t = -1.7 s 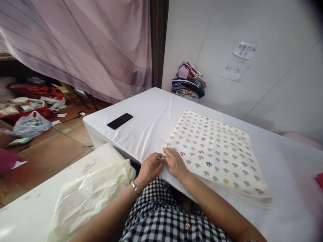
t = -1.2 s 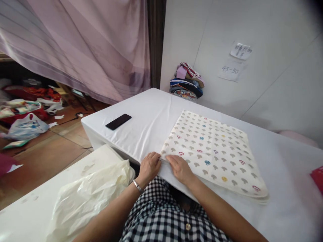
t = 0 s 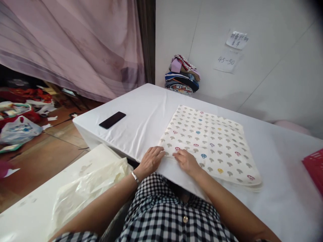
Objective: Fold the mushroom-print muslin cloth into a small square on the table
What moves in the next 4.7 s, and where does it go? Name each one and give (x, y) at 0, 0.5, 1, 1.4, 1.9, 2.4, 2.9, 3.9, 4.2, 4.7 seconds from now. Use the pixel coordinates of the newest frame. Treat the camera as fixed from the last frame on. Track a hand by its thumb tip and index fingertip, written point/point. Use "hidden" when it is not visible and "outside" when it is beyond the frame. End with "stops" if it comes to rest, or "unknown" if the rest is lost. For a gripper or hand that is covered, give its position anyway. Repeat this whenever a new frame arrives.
mushroom-print muslin cloth: (209, 142) (209, 142) (208, 141) (208, 141) (206, 140) (202, 136) (201, 135) stops
left hand: (161, 157)/(166, 154) (171, 159)/(171, 160) (169, 160)/(170, 161) (169, 161)/(171, 161) (175, 161)/(174, 164) (173, 159)/(178, 158) (171, 160)/(175, 156) stops
right hand: (177, 157)/(172, 156) (180, 158)/(176, 161) (178, 162)/(175, 161) (181, 162)/(179, 164) (181, 163)/(179, 164) (199, 169)/(196, 167) (266, 185)/(258, 178) (257, 180)/(256, 183) (256, 180)/(256, 184) (259, 174)/(260, 171)

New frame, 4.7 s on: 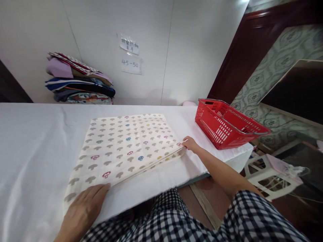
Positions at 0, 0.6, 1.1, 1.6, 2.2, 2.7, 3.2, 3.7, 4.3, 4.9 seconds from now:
mushroom-print muslin cloth: (129, 143) (129, 143) (131, 143) (135, 143) stops
left hand: (100, 199)/(108, 188) (101, 198)/(108, 188) (102, 196)/(110, 186) (104, 195)/(111, 186) (120, 185)/(125, 180) (123, 182)/(128, 176) (133, 180)/(136, 178) (135, 177)/(138, 175) (137, 177)/(138, 177) (138, 177)/(138, 180)
right hand: (182, 145)/(182, 142) (181, 150)/(183, 150) (184, 149)/(185, 147) (185, 150)/(186, 148) (163, 167)/(160, 168) (163, 165)/(159, 166) (164, 165)/(161, 168) (163, 166)/(160, 169) (166, 164)/(162, 167) (167, 166)/(163, 168)

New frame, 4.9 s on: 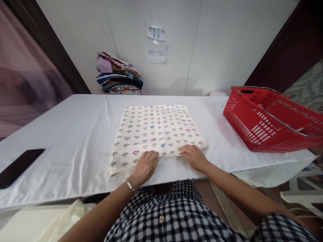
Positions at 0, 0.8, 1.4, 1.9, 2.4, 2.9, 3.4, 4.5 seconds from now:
left hand: (158, 160)/(158, 162) (158, 152)/(158, 153) (158, 161)/(159, 164) (161, 159)/(163, 159) (167, 160)/(165, 162) (166, 157)/(166, 159) (166, 155)/(167, 155) (165, 158)/(169, 157)
right hand: (185, 155)/(182, 156) (184, 147)/(180, 147) (183, 156)/(180, 156) (180, 157)/(179, 157) (178, 157)/(179, 158) (179, 156)/(178, 156) (182, 154)/(178, 153) (213, 143)/(212, 146)

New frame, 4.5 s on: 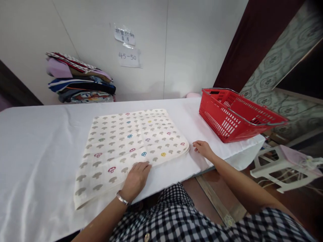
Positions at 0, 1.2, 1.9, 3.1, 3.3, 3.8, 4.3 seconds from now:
mushroom-print muslin cloth: (133, 139) (131, 139) (131, 139) (143, 140) (142, 140) (141, 142) (141, 143)
left hand: (147, 170)/(152, 168) (147, 170)/(151, 167) (146, 171)/(151, 167) (141, 178)/(142, 178) (129, 185)/(131, 183) (76, 215)/(78, 203) (78, 210)/(83, 201)
right hand: (194, 143)/(193, 147) (188, 146)/(190, 148) (187, 147)/(191, 152) (187, 148)/(186, 142) (178, 159)/(174, 155) (163, 169)/(159, 167) (90, 202)/(79, 203)

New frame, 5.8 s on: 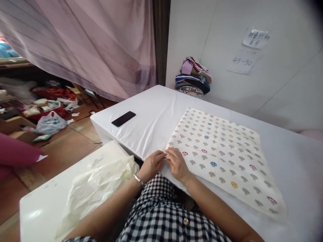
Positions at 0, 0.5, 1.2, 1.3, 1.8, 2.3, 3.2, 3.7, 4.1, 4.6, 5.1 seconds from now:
mushroom-print muslin cloth: (222, 149) (221, 149) (215, 144) (214, 144) (211, 143) (210, 141) (212, 144) (208, 144) (205, 145) (202, 148) (204, 145)
left hand: (163, 158)/(169, 156) (164, 160)/(167, 156) (157, 158)/(161, 152) (157, 158)/(161, 153) unknown
right hand: (169, 159)/(164, 161) (168, 160)/(162, 158) (189, 161)/(186, 150) (190, 159)/(188, 148) (203, 148)/(204, 138) (217, 144)/(218, 139) (224, 153)/(226, 145) (233, 146)/(238, 141) (234, 138)/(239, 136) (238, 128)/(244, 126) (217, 121)/(220, 116)

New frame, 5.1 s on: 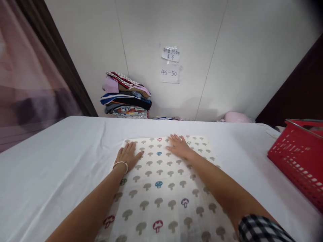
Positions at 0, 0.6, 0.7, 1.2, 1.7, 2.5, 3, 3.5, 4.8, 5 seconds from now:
mushroom-print muslin cloth: (167, 192) (167, 191) (167, 190) (167, 190) (173, 197) (172, 210) (171, 210) (168, 211) (170, 215) (171, 220)
left hand: (142, 152)/(135, 143) (142, 151)/(135, 143) (142, 151)/(135, 143) (139, 175)/(136, 161) (112, 226)/(114, 200) outside outside outside outside outside
right hand: (170, 146)/(171, 137) (196, 141)/(198, 136) (207, 144)/(210, 139) (214, 190)/(209, 173) (233, 218)/(224, 197) outside/(252, 240) outside/(246, 228) outside outside outside

